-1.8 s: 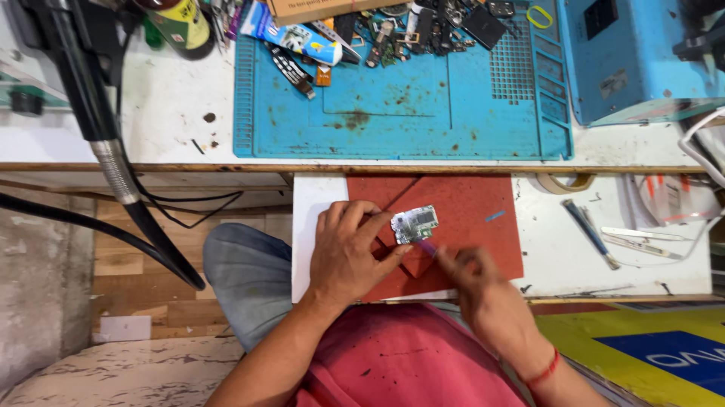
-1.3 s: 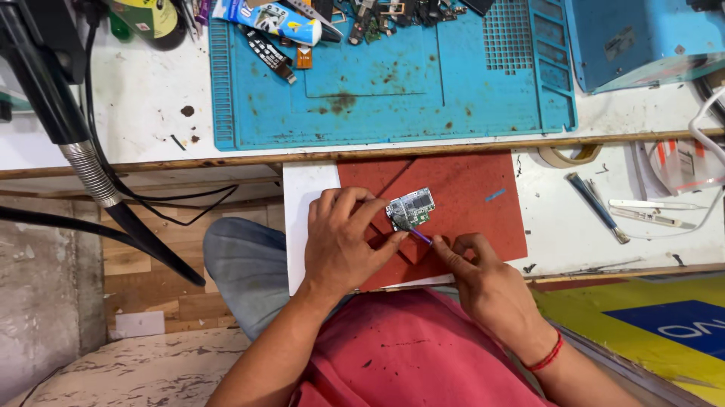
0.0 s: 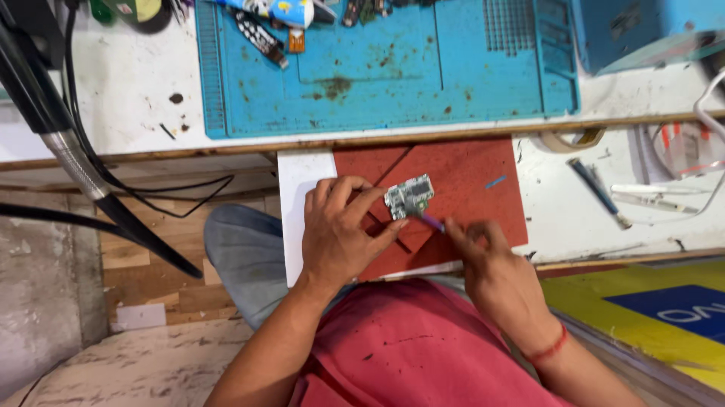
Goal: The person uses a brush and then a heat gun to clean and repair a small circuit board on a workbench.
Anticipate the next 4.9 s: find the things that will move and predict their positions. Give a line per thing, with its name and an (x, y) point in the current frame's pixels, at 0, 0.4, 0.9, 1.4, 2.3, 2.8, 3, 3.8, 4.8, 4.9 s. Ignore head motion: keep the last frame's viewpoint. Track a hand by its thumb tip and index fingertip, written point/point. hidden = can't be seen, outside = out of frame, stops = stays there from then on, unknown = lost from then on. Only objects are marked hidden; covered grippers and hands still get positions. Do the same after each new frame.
purple toothbrush: (436, 225) (438, 213) (427, 213) (442, 219) (414, 228) (438, 213) (428, 218) (444, 195) (440, 205) (435, 211)
left hand: (403, 225)/(383, 194) (407, 227)/(388, 191) (417, 249)/(386, 181) (405, 226)/(387, 189) stops
right hand: (471, 256)/(445, 211) (463, 245)/(440, 204) (451, 237)/(424, 203) (463, 238)/(437, 202) (456, 236)/(425, 205) (472, 231)/(447, 196) (468, 241)/(436, 204) (470, 237)/(434, 200) (460, 243)/(427, 209) (466, 229)/(433, 196)

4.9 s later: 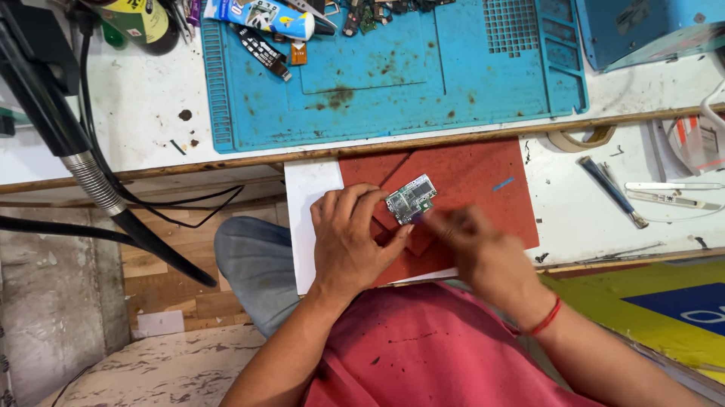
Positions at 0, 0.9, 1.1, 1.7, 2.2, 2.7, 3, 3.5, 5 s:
purple toothbrush: (420, 219) (533, 161) (563, 168) stops
black heat gun handpiece: (41, 95) (41, 95) (41, 95) (377, 226) (386, 283) (325, 238) (334, 244) (334, 261) (321, 255)
small green circuit board: (411, 199) (409, 232) (409, 232) (409, 232) (409, 232) (415, 214) (413, 213) (414, 208) (424, 222)
left hand: (407, 230)/(385, 195) (216, 163)/(211, 139) (46, 161)/(100, 132) (321, 245)/(324, 226) (393, 306)/(377, 267) (326, 224)/(338, 215) (337, 229)/(344, 226) (335, 245)/(344, 241) (309, 237)/(314, 238)
right hand: (467, 236)/(432, 204) (531, 196)/(540, 171) (523, 196)/(537, 170) (560, 175)/(495, 160) (428, 281)/(416, 233) (429, 217)/(422, 175) (425, 222)/(412, 177) (429, 214)/(418, 176) (437, 212)/(429, 186)

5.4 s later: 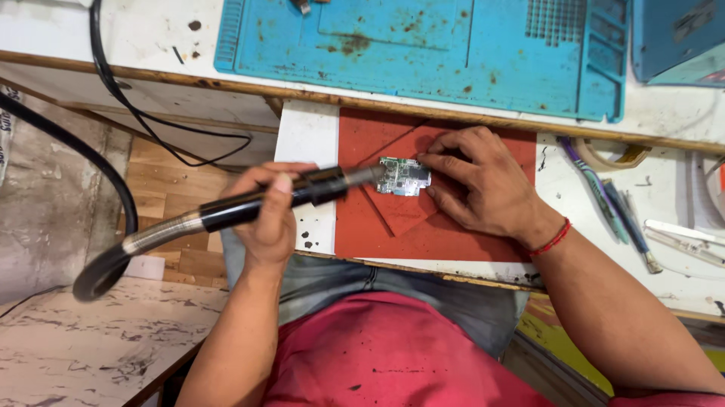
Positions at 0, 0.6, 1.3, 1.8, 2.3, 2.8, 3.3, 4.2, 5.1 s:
black heat gun handpiece: (289, 196) (293, 204) (297, 196) (302, 203) (303, 198) (301, 186) (302, 196) (296, 192) (303, 203)
left hand: (282, 180)/(288, 184) (290, 190)/(294, 192) (291, 183)/(300, 183) (301, 189)/(306, 190) (305, 186)/(307, 187) (299, 169)/(304, 176) (305, 183)/(305, 181) (303, 182)/(304, 181) (312, 193)/(308, 190)

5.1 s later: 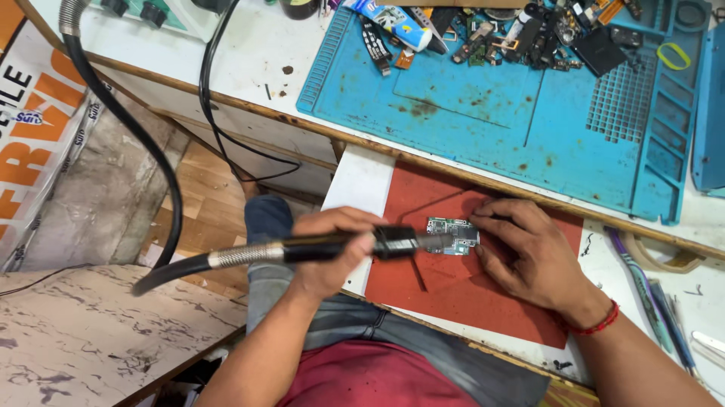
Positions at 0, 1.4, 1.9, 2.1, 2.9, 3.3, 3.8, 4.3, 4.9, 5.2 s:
black heat gun handpiece: (360, 244) (349, 227) (361, 229) (352, 232) (366, 243) (370, 240) (366, 231) (354, 219) (358, 225) (350, 235)
small green circuit board: (452, 235) (469, 240) (465, 237) (458, 237) (458, 242) (454, 237) (453, 237) (451, 237) (446, 240) (455, 246)
left hand: (373, 238)/(367, 233) (376, 217)/(373, 206) (380, 214)/(387, 209) (372, 219)/(381, 213) (398, 232)/(398, 224) (400, 225)/(398, 217) (405, 228)/(402, 220) (384, 207)/(385, 205) (385, 213)/(385, 215) (382, 219)/(382, 219)
right hand: (483, 250)/(474, 217) (483, 269)/(476, 223) (479, 267)/(474, 226) (484, 259)/(476, 224) (489, 258)/(475, 226) (484, 255)/(469, 223) (482, 252)/(469, 220) (478, 252)/(470, 222) (473, 254)/(464, 227) (480, 257)/(470, 227)

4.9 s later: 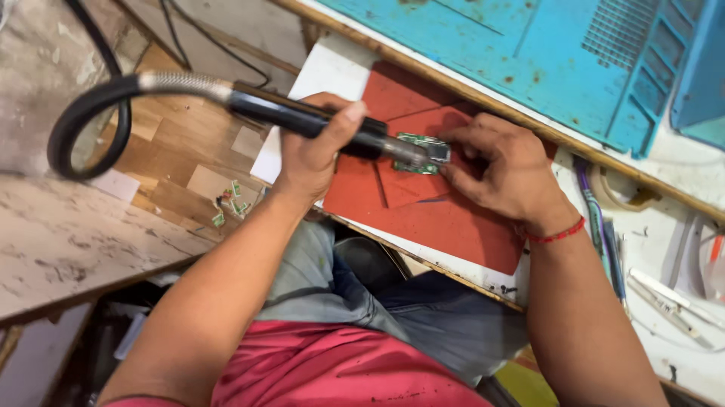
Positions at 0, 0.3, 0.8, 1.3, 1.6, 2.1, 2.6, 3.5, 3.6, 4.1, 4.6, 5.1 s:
black heat gun handpiece: (326, 127) (317, 138) (318, 136) (320, 142) (325, 145) (324, 144) (325, 144) (334, 157) (334, 153) (328, 139) (323, 139) (331, 151)
left hand: (356, 113)/(358, 120) (352, 121)/(354, 126) (353, 124)/(354, 125) (357, 130)/(356, 127) (361, 135)/(362, 131) (364, 139)/(362, 135) (369, 138)/(361, 128) (375, 145)/(370, 133) (379, 151)/(373, 138) (368, 139)/(361, 126) (362, 132)/(356, 124) (370, 142)/(366, 125)
right hand: (448, 169)/(442, 140) (455, 172)/(448, 139) (450, 173)/(446, 137) (451, 176)/(446, 137) (454, 174)/(447, 140) (452, 174)/(448, 138) (452, 171)/(450, 134) (451, 173)/(451, 138) (450, 171)/(452, 136) (458, 165)/(455, 132) (454, 170)/(451, 137) (452, 169)/(448, 135)

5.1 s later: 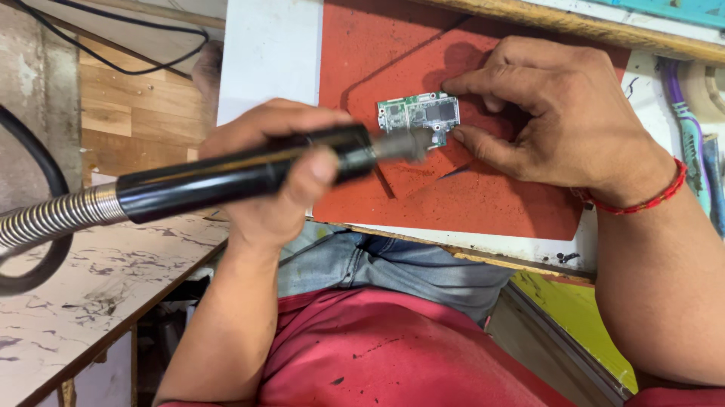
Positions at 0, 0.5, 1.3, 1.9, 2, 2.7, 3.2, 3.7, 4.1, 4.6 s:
black heat gun handpiece: (274, 171) (283, 178) (295, 143) (262, 182) (237, 160) (263, 168) (258, 156) (265, 161) (257, 159) (253, 159)
small green circuit board: (418, 120) (421, 119) (448, 116) (409, 118) (409, 121) (413, 119) (414, 119) (415, 123) (421, 115) (418, 115)
left hand: (324, 148)/(319, 111) (334, 157)/(327, 118) (354, 134)/(345, 101) (308, 159)/(310, 122) (291, 138)/(292, 104) (304, 138)/(302, 109) (313, 138)/(309, 114) (319, 151)/(318, 126) (312, 146)/(309, 122) (311, 151)/(308, 124)
right hand: (462, 135)/(448, 87) (467, 134)/(451, 86) (486, 131)/(476, 80) (454, 131)/(443, 86) (452, 133)/(442, 85) (451, 136)/(441, 85) (453, 133)/(439, 85) (452, 138)/(438, 88) (458, 138)/(448, 81) (447, 150)/(439, 84)

